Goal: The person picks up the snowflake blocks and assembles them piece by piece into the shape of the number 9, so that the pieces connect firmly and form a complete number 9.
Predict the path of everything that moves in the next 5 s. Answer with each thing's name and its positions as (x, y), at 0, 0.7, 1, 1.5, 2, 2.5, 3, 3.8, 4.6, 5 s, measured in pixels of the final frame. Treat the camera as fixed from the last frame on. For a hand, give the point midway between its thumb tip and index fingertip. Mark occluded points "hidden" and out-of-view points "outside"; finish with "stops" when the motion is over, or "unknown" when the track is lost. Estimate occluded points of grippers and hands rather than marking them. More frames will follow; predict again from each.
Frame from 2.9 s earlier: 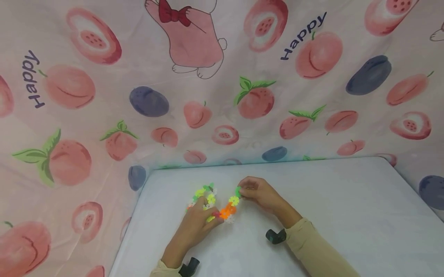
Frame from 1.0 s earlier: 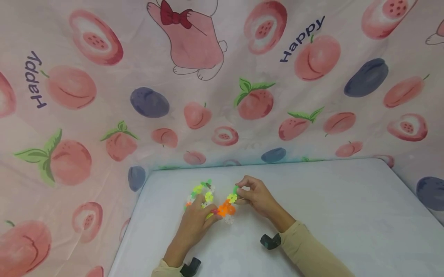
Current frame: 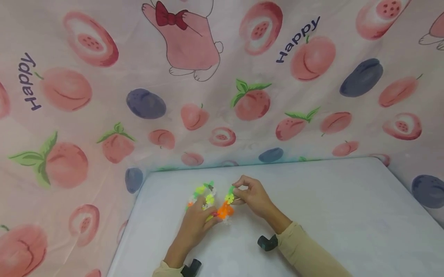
multicolored snowflake block chain: (205, 199) (203, 198) (199, 199) (193, 195) (194, 195) (195, 196) (196, 196) (194, 194) stops
yellow snowflake block: (229, 198) (229, 198) (228, 198) (223, 193) (217, 195) (218, 201) (216, 205) (217, 206) (217, 204) (218, 202)
green snowflake block: (232, 190) (232, 191) (232, 190) (227, 186) (222, 187) (222, 194) (221, 199) stops
orange snowflake block: (229, 211) (229, 211) (229, 211) (228, 210) (232, 207) (235, 204) (232, 193) stops
left hand: (220, 219) (219, 218) (219, 216) (215, 211) (213, 210) (216, 205) (216, 207) (215, 209) (216, 206) (216, 205)
right hand: (233, 190) (234, 190) (234, 186) (228, 208) (233, 207) (236, 203) (232, 191) stops

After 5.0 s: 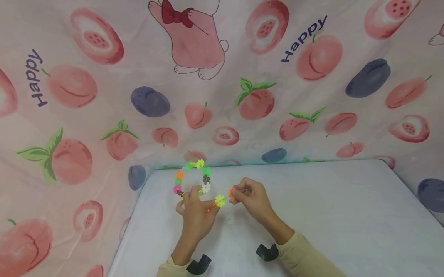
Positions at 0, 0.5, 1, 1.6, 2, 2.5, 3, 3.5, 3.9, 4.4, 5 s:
multicolored snowflake block chain: (198, 189) (197, 191) (195, 191) (195, 192) (194, 192) (192, 195) (193, 197) (195, 197) (197, 197) (199, 197) (210, 196)
yellow snowflake block: (220, 201) (220, 202) (217, 202) (217, 202) (216, 203) (213, 206) (213, 208) (216, 210) (217, 210) (218, 210) (225, 209)
green snowflake block: (226, 197) (226, 199) (224, 199) (223, 198) (222, 199) (219, 202) (219, 205) (222, 207) (223, 207) (225, 207) (231, 205)
orange snowflake block: (232, 192) (231, 195) (230, 194) (229, 195) (228, 195) (226, 198) (225, 202) (229, 204) (230, 204) (232, 204) (238, 200)
white snowflake block: (230, 220) (230, 220) (230, 220) (230, 220) (229, 219) (234, 213) (240, 198) (238, 200) (239, 200) (240, 202) (245, 193)
left hand: (219, 204) (219, 205) (216, 205) (215, 204) (214, 205) (211, 209) (211, 211) (213, 213) (214, 212) (215, 212) (227, 213)
right hand: (233, 193) (234, 193) (233, 195) (228, 220) (230, 219) (234, 213) (239, 198) (238, 201) (238, 202) (239, 204) (253, 186)

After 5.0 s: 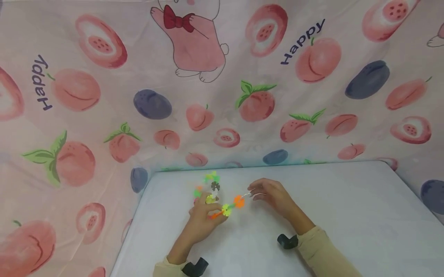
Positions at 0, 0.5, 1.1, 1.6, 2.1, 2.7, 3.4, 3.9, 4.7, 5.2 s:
multicolored snowflake block chain: (212, 198) (235, 196) (244, 195) (251, 197) (255, 205) (255, 209) (259, 209) stops
yellow snowflake block: (226, 210) (237, 206) hidden hidden (237, 207) (234, 217) (242, 223) (245, 227) (248, 232) (248, 233)
green snowflake block: (232, 206) (239, 199) (242, 191) (244, 190) (234, 198) (230, 211) (237, 221) (242, 226) (241, 231) (241, 232)
orange snowflake block: (239, 202) (244, 193) (244, 182) (244, 180) (231, 190) (225, 205) (231, 218) (234, 225) (235, 231) (234, 233)
white snowflake block: (246, 194) (248, 184) (244, 172) (245, 171) (230, 182) (221, 199) (224, 214) (227, 224) (226, 229) (226, 232)
left hand: (228, 215) (241, 209) (249, 197) (252, 194) (250, 207) (246, 216) (255, 226) (261, 233) (236, 222) (232, 235)
right hand: (254, 187) (254, 187) (254, 187) (262, 189) (272, 195) (274, 194) (271, 186) (270, 183) (273, 181) (275, 190)

